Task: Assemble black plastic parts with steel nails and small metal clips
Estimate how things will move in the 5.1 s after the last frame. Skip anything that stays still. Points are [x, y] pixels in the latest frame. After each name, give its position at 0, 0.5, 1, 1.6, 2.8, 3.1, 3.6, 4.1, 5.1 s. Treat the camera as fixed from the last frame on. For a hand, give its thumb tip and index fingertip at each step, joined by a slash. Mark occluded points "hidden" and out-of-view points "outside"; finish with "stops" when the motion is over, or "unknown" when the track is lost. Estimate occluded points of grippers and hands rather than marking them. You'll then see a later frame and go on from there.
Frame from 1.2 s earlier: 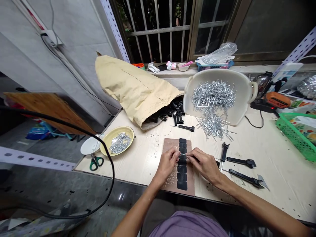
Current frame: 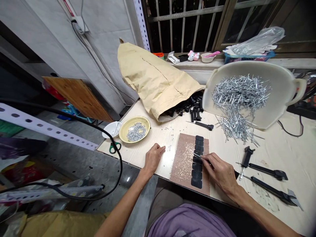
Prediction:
black plastic part with steel nail: [198, 156] [199, 159] [221, 168] [229, 177] [230, 169] [229, 169] [229, 168] [226, 168] [225, 166]
left hand: [164, 150]/[166, 148] [165, 150]/[165, 151] [180, 147]/[179, 147] [183, 152]/[181, 151] [191, 150]/[190, 149] stops
right hand: [205, 161]/[202, 159] [204, 164]/[202, 161] [189, 154]/[183, 148] [193, 160]/[187, 154] [198, 155]/[197, 156] [198, 155]/[197, 156] [198, 154]/[197, 155] [196, 154]/[195, 153] [196, 153]/[195, 154]

